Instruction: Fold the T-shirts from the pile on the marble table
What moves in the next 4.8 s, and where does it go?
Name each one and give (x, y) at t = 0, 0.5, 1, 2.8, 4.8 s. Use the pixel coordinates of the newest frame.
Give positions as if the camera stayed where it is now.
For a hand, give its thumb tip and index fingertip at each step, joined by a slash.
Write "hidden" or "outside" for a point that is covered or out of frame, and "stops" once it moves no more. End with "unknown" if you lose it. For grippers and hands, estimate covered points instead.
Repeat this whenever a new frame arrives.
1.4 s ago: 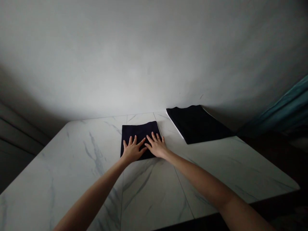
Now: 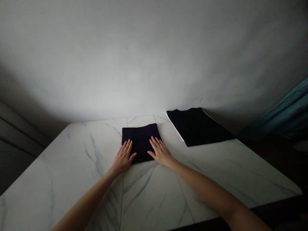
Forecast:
navy T-shirt: (141, 143) (141, 143) (141, 143) (147, 138) (194, 123)
left hand: (135, 155)/(132, 143) (139, 137)/(141, 131) (135, 134)/(133, 126) unknown
right hand: (147, 152)/(149, 140) (142, 137)/(140, 130) (142, 131)/(147, 124) (155, 128)/(154, 128) (202, 120)/(202, 121)

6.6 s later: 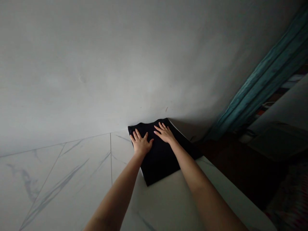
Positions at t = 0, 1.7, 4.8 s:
navy T-shirt: (152, 141) (154, 137) (158, 147)
left hand: (153, 139)/(147, 133) (157, 144)/(155, 141) outside/(68, 222)
right hand: (154, 131)/(155, 126) (159, 137)/(161, 135) outside/(170, 216)

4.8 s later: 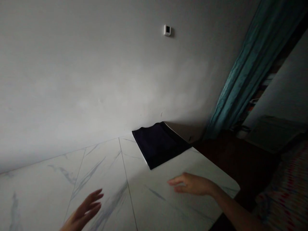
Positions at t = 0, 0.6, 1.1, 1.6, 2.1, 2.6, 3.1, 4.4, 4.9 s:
navy T-shirt: (155, 140) (156, 140) (157, 140) (152, 158) outside outside outside outside hidden
black T-shirt: (163, 158) (164, 159) (165, 159) (166, 178) outside outside outside outside outside
left hand: (97, 206)/(101, 192) (143, 144)/(142, 145) (151, 144)/(146, 142) (143, 159)/(135, 154) outside outside (38, 220)/(47, 207) unknown
right hand: (173, 191)/(166, 183) (174, 135)/(176, 134) (167, 131)/(172, 136) (162, 148)/(165, 149) (117, 218)/(124, 204) outside/(120, 222) (106, 187)/(104, 188) outside (109, 190)/(108, 183)

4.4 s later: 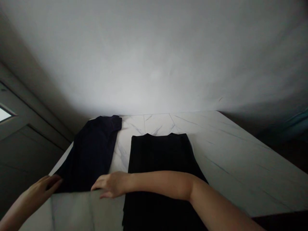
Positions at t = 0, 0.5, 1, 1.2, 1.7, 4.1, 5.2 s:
navy T-shirt: (92, 154) (81, 161) (81, 161) (81, 161) hidden hidden hidden
black T-shirt: (163, 160) (163, 179) (141, 137) (104, 84) (87, 159) hidden hidden
black T-shirt: hidden hidden hidden hidden hidden (166, 182) outside
right hand: (98, 199)/(95, 192) (173, 147)/(172, 142) (150, 92)/(151, 92) (127, 46)/(124, 47) (103, 194)/(103, 188) (170, 143)/(166, 139) outside

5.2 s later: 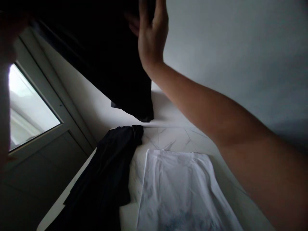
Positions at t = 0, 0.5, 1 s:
black T-shirt: (106, 55) (102, 179) (111, 161)
right hand: (142, 5)/outside (111, 229)/(101, 228) (189, 160)/(186, 154)

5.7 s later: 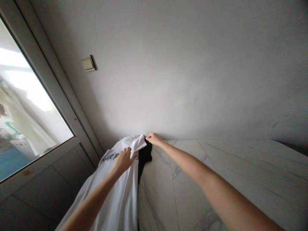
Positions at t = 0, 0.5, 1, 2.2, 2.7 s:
white printed T-shirt: (113, 186) (110, 174) (116, 185) (146, 196) (274, 186)
left hand: (136, 155)/(132, 152) (140, 153)/(142, 149) (153, 173)/(155, 175) unknown

